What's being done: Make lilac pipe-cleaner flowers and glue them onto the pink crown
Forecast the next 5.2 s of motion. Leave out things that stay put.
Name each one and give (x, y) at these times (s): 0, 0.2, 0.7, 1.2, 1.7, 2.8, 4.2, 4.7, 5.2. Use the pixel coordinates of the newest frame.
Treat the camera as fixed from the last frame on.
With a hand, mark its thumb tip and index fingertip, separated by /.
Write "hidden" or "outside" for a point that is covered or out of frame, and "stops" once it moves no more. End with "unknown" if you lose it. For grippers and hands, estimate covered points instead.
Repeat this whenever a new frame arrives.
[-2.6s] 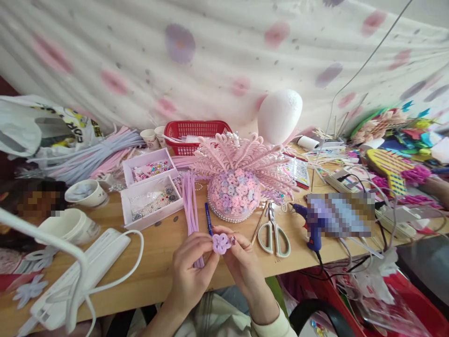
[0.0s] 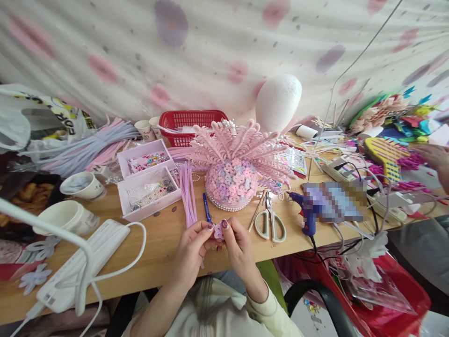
small lilac pipe-cleaner flower: (218, 231) (218, 232) (219, 232) (219, 231) (217, 225) (217, 235) (214, 265) (215, 246) (215, 251)
white-handled scissors: (269, 218) (269, 218) (269, 218) (269, 218) (269, 218) (269, 218) (266, 216) (279, 226) (261, 264)
left hand: (219, 226)/(215, 232) (218, 225)/(216, 230) (220, 229)/(220, 227) (220, 227)/(220, 225) (216, 227)/(213, 220) (218, 236)/(218, 224) (217, 263)/(213, 265) (206, 243)/(211, 252) (206, 246)/(206, 252)
right hand: (223, 223)/(222, 240) (223, 224)/(224, 242) (222, 223)/(222, 239) (221, 222)/(220, 238) (227, 219)/(223, 233) (231, 234)/(228, 238) (263, 222)/(264, 228) (283, 233)/(288, 244) outside/(250, 262)

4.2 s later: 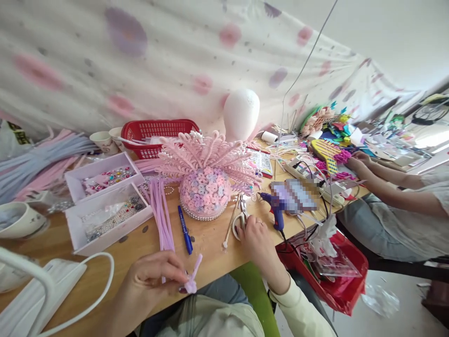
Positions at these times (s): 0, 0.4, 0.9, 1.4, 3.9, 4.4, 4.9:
small lilac pipe-cleaner flower: (190, 284) (190, 262) (189, 269) (197, 260) (176, 266) (184, 262) (204, 247)
white-handled scissors: (241, 218) (254, 226) (237, 269) (217, 276) (243, 230) stops
left hand: (193, 281)/(189, 284) (181, 261)/(187, 271) (180, 265)/(179, 272) (196, 259)/(190, 259) (181, 268)/(168, 260) (189, 260)/(178, 244) (201, 245)/(201, 244)
right hand: (239, 225)/(241, 230) (258, 232)/(263, 241) outside/(228, 270) outside/(206, 276) (294, 192)/(312, 186) (293, 190)/(310, 187) (343, 245)/(343, 232)

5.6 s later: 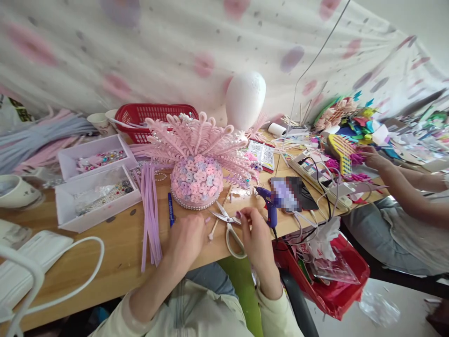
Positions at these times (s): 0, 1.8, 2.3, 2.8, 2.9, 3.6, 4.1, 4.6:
blue pen: (170, 209) (170, 209) (170, 209) (170, 209) (170, 209) (170, 209) (166, 211) (67, 220)
lilac pipe cleaner: hidden hidden (142, 215) (126, 190) (121, 186) (205, 249) (194, 266) (135, 239)
left hand: (201, 221)/(199, 227) (154, 230)/(147, 227) (138, 227)/(141, 233) (111, 226)/(115, 232) (101, 232)/(105, 234) (131, 243)/(135, 253) (167, 223)/(166, 228) (94, 251)/(118, 236)

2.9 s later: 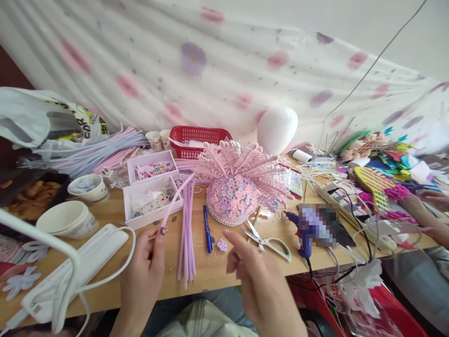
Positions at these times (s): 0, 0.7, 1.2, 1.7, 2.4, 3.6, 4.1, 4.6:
blue pen: (207, 228) (207, 228) (205, 222) (168, 217) (134, 202) (125, 286) (148, 288) (190, 276)
lilac pipe cleaner: (179, 194) (253, 265) (258, 277) (204, 242) (219, 194) (219, 269) (236, 282) (246, 296)
left hand: (163, 232)/(163, 235) (186, 246)/(185, 257) (204, 234)/(203, 239) (185, 246)/(188, 237) (159, 206)/(152, 221) (157, 277)/(151, 303) (173, 282)/(169, 304) (185, 277)/(200, 281)
right hand: (245, 262)/(221, 236) (264, 266)/(251, 263) (270, 270)/(252, 268) (216, 246)/(207, 252) (387, 333)/(371, 314) unknown

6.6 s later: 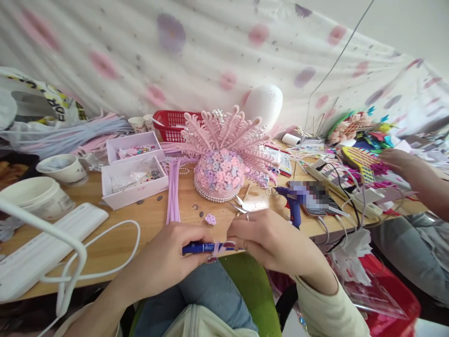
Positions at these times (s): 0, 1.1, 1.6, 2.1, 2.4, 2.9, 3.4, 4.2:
blue pen: (210, 247) (219, 227) (222, 234) (211, 214) (217, 238) (220, 234) (224, 230) (220, 238)
lilac pipe cleaner: (217, 249) (221, 225) (226, 233) (215, 217) (224, 236) (227, 233) (228, 232) (230, 239)
left hand: (216, 254)/(213, 256) (215, 236)/(221, 220) (216, 241)/(232, 226) (206, 220)/(221, 201) (210, 248)/(226, 230) (214, 239)/(227, 228) (218, 224)/(215, 221) (228, 246)/(217, 235)
right hand: (231, 233)/(231, 249) (239, 206)/(249, 223) (242, 213)/(263, 230) (230, 230)/(229, 242) (242, 208)/(251, 226) (237, 226)/(231, 263) (241, 229)/(228, 239) (243, 234)/(229, 254)

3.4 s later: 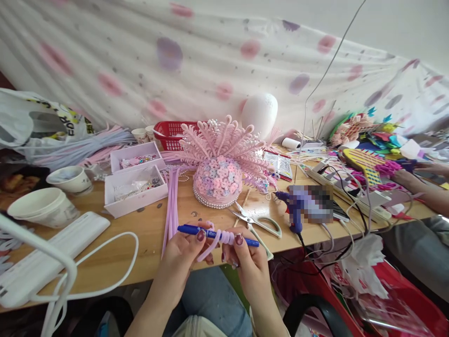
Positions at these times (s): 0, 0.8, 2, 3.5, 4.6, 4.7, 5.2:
blue pen: (218, 236) (214, 241) (218, 257) (219, 248) (185, 221) (192, 212) (192, 212)
lilac pipe cleaner: (222, 238) (225, 245) (227, 257) (228, 246) (238, 228) (236, 233) (225, 253)
left hand: (211, 230)/(211, 227) (223, 252)/(213, 242) (225, 266)/(220, 253) (203, 259)/(199, 256) (181, 231)/(186, 225) (189, 232)/(193, 222) (220, 244)/(222, 242)
right hand: (235, 235)/(224, 245) (237, 240)/(225, 261) (242, 241)/(229, 269) (225, 250)/(220, 257) (240, 237)/(227, 251) (239, 243)/(224, 255) (230, 258)/(219, 276)

